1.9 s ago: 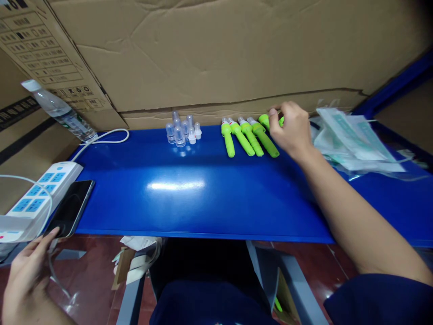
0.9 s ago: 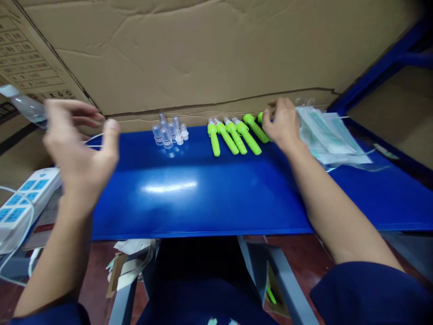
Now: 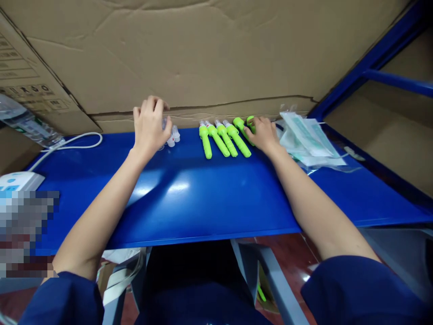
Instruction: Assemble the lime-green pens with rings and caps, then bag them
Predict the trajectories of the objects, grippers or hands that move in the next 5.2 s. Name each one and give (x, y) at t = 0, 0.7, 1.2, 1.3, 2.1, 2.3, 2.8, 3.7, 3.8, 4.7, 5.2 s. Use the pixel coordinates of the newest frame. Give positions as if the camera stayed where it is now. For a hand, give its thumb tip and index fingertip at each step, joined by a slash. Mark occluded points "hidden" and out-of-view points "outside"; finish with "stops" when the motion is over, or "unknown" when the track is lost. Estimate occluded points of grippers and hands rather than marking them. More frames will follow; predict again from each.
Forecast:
lime-green pen body: (252, 124) (251, 126) (248, 120) (248, 112) (202, 136) (202, 139) (200, 145) (198, 154) stops
white pen insert with clear tip: (176, 134) (176, 134) (174, 130) (176, 124) (180, 138) (181, 142) (180, 144) (179, 144) (179, 145) (183, 139) (184, 138)
left hand: (168, 119)/(168, 109) (170, 136)/(172, 132) (174, 127)/(174, 124) (177, 126)/(176, 118) (174, 134)/(181, 135) (183, 141)/(182, 137) (183, 144)/(182, 138) (190, 155)/(181, 129) (190, 156)/(181, 129) (188, 152)/(165, 124) (177, 144)/(175, 136)
right hand: (244, 128)/(247, 125) (239, 135)/(245, 126) (246, 123)/(249, 110) (246, 118)/(250, 101) (207, 142)/(196, 124) (208, 143)/(194, 129) (207, 145)/(193, 136) (193, 161)/(186, 142) (194, 161)/(184, 143) (195, 159)/(186, 134) (195, 159)/(187, 133)

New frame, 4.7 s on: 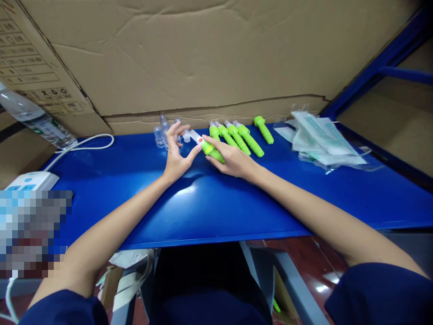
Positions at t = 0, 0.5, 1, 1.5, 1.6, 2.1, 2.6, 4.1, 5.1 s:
lime-green pen body: (214, 152) (215, 151) (213, 153) (213, 153) (213, 153) (213, 152) (238, 130) (260, 140) (260, 140)
lime-green pen body: (265, 130) (265, 130) (265, 130) (265, 130) (265, 130) (265, 130) (265, 130) (265, 130) (285, 124)
white pen insert with clear tip: (197, 138) (198, 137) (195, 139) (196, 139) (195, 138) (196, 138) (224, 110) (246, 122) (246, 122)
left hand: (203, 150)/(180, 122) (192, 142)/(189, 134) (194, 141)/(189, 131) (197, 142)/(189, 135) (200, 144)/(194, 139) (205, 147)/(200, 151) (203, 145)/(204, 150) (202, 147)/(203, 157) (187, 133)/(188, 128)
right hand: (209, 158)/(201, 133) (209, 157)/(201, 132) (209, 159)/(200, 135) (209, 159)/(200, 134) (209, 159)/(200, 134) (209, 159)/(200, 135) (230, 135)/(228, 110) (249, 127)/(252, 121) (266, 130)/(277, 118)

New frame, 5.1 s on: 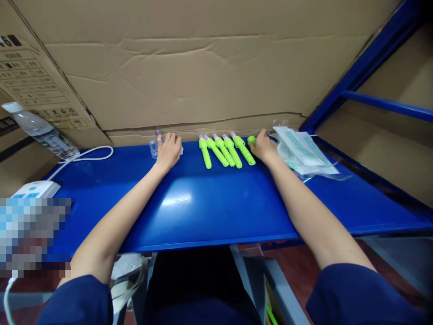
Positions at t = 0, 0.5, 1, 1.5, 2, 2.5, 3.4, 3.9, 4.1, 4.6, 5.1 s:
lime-green pen body: (254, 142) (253, 127) (191, 158) (190, 160) (189, 161) (189, 164) (190, 165) (187, 162) (192, 159) (241, 130) (250, 144)
white pen insert with clear tip: (181, 149) (182, 149) (181, 147) (181, 150) (183, 155) (183, 156) (184, 157) (180, 155) (185, 151) (237, 112) (244, 132)
left hand: (180, 146)/(181, 141) (183, 149)/(179, 148) (177, 149)/(176, 138) (180, 153)/(180, 143) (185, 156)/(185, 150) (186, 158)/(188, 153) (191, 160)/(191, 152) (193, 165)/(189, 142) (195, 167)/(185, 138) (194, 163)/(188, 140) (192, 163)/(190, 142)
right hand: (251, 143)/(260, 133) (252, 132)/(255, 115) (205, 156)/(196, 137) (205, 157)/(196, 138) (202, 161)/(193, 145) (203, 162)/(187, 154) (204, 161)/(190, 156) (201, 165)/(187, 155) (205, 160)/(191, 152) (244, 130)/(243, 115) (246, 141)/(249, 131)

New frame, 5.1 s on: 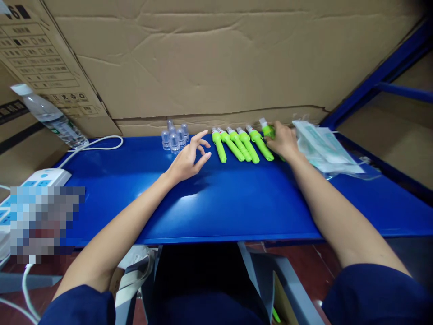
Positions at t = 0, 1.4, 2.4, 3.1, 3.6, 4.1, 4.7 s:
lime-green pen body: (271, 136) (272, 145) stops
white pen insert with clear tip: (264, 124) (256, 128) stops
lime-green pen with white insert: (219, 146) (219, 146) (225, 159) (230, 172) (231, 174) (228, 170) (222, 169)
clear plastic cap: (174, 142) (174, 142) hidden (173, 142) (174, 147) (181, 146) (189, 146)
left hand: (209, 155)/(208, 131) (182, 143)/(183, 126) (177, 140)/(181, 132) (179, 138)/(176, 132) (178, 158)/(181, 144) (186, 158)/(183, 139) (200, 149)/(191, 139)

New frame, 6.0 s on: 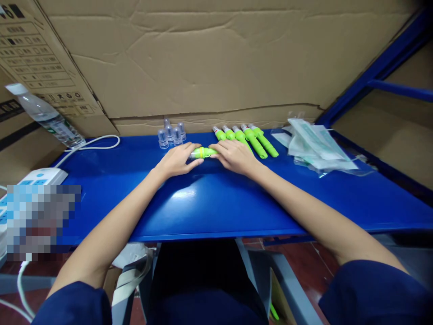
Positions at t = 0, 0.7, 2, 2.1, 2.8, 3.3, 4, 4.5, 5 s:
clear plastic cap: (194, 154) (182, 149) (190, 159) (189, 159) (188, 157) (192, 162) (189, 157) (189, 161) (193, 160)
left hand: (201, 160)/(201, 147) (194, 154)/(194, 142) (197, 166)/(192, 164) (192, 164)/(191, 160) (191, 166)/(191, 164) (196, 167)/(193, 166) (190, 159)/(188, 156) (192, 169)/(189, 168) (195, 162)/(190, 158)
right hand: (211, 154)/(209, 148) (219, 148)/(216, 138) (218, 150)/(217, 152) (218, 155)/(216, 156) (212, 153)/(214, 151) (219, 158)/(219, 157) (209, 160)/(212, 156) (213, 155)/(215, 155) unknown

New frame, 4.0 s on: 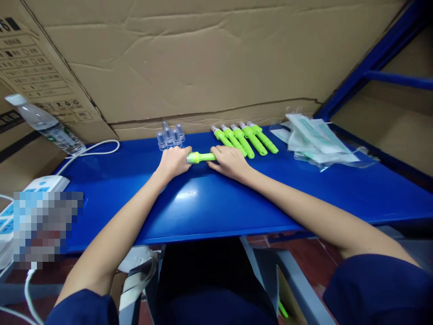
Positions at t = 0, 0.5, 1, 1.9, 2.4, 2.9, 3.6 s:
lime-green pen with white insert: (208, 157) (208, 159) (210, 153) (213, 144) (203, 156) (199, 147) (194, 149)
clear plastic cap: (189, 158) (189, 162) (193, 161) (191, 144) (194, 138) (195, 131) (190, 131)
left hand: (190, 160)/(188, 157) (193, 169)/(190, 169) (196, 163)/(190, 159) (178, 150)/(177, 138) (177, 150)/(176, 142) (176, 149)/(175, 144) (178, 150)/(176, 128)

